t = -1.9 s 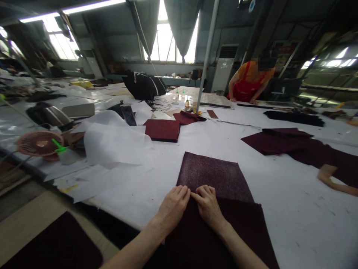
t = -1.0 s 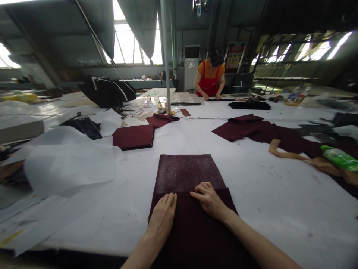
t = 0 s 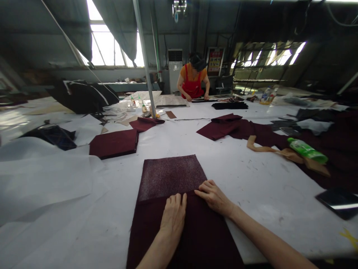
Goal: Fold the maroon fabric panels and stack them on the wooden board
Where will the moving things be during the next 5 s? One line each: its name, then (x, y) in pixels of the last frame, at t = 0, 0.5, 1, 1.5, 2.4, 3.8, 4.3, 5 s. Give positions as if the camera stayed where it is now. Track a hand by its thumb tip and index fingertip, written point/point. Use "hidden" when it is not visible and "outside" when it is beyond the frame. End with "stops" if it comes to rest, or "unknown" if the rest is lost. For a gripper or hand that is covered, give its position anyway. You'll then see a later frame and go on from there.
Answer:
maroon fabric panel: (182, 234) (180, 233) (181, 235) (180, 239) (178, 258) outside hidden hidden
left hand: (179, 207)/(185, 194) (191, 203)/(197, 191) (189, 204)/(195, 192) (149, 220)/(146, 207) (171, 237)/(176, 214) unknown
right hand: (201, 195)/(194, 193) (208, 195)/(201, 191) (204, 197)/(199, 190) (206, 196)/(205, 192) (205, 215)/(202, 217) outside unknown

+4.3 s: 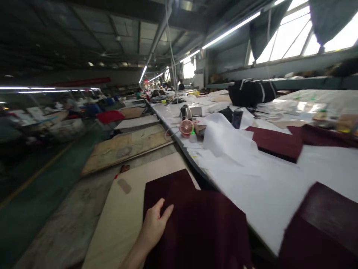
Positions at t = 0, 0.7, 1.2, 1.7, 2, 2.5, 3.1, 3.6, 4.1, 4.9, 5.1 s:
maroon fabric panel: (199, 232) (165, 204) (168, 199) (169, 197) (168, 197) (168, 194) (168, 191) (193, 179) stops
maroon fabric panel: (324, 235) (324, 235) (324, 235) (324, 235) (324, 235) (324, 235) (324, 235) (324, 235) (324, 235) outside outside
left hand: (173, 203)/(172, 205) (142, 205)/(141, 213) (146, 202)/(144, 208) (146, 201)/(144, 208) stops

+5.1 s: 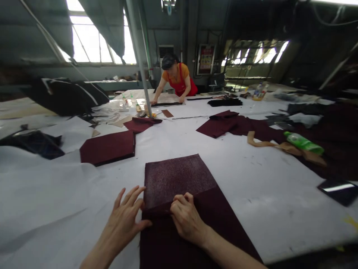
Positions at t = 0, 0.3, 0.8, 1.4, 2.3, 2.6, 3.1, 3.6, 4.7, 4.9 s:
maroon fabric panel: (193, 230) (191, 232) (187, 242) (189, 232) (191, 232) (192, 232) (195, 236) (193, 238) (197, 238) (197, 237)
left hand: (151, 219)/(148, 210) (168, 214)/(168, 212) (167, 215)/(165, 211) (144, 215)/(151, 212) (146, 223)/(152, 214) (141, 226)/(150, 215) (153, 226)/(160, 208) (161, 224)/(169, 204) (189, 211)/(195, 196) (193, 210)/(199, 195)
right hand: (175, 213)/(174, 217) (179, 212)/(178, 204) (191, 196)/(190, 190) (168, 206)/(162, 209) (170, 209)/(160, 210) (169, 209)/(161, 210) (175, 208)/(166, 208) (191, 202)/(182, 201) (212, 197)/(205, 195) (216, 196)/(208, 193)

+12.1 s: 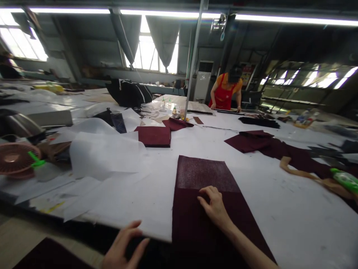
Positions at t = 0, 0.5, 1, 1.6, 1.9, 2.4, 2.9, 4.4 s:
maroon fabric panel: (213, 215) (213, 204) (213, 205) (217, 211) (217, 218) (215, 215) stops
left hand: (142, 243)/(137, 235) (199, 201)/(196, 188) (200, 201)/(201, 187) (201, 200)/(202, 192) (199, 199)/(198, 195) (200, 200)/(198, 190) (183, 190)/(185, 188) (180, 194)/(183, 191)
right hand: (201, 197)/(200, 195) (202, 193)/(201, 188) (205, 195)/(202, 195) (205, 197)/(203, 196) (230, 195)/(231, 189) (203, 190)/(200, 187) (200, 189)/(197, 190) (201, 192)/(193, 189)

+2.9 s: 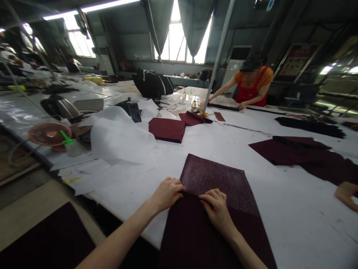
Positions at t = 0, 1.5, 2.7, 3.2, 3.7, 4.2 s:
maroon fabric panel: (215, 233) (214, 236) (219, 246) (220, 247) (224, 244) (224, 241)
left hand: (183, 195)/(186, 193) (178, 198)/(183, 195) (191, 209)/(202, 198) (200, 211)/(211, 202) (209, 214)/(221, 206) (220, 218)/(232, 209)
right hand: (203, 199)/(199, 199) (204, 203)/(194, 197) (224, 210)/(215, 202) (233, 213)/(224, 206) (245, 217)/(236, 211) (253, 221)/(242, 213)

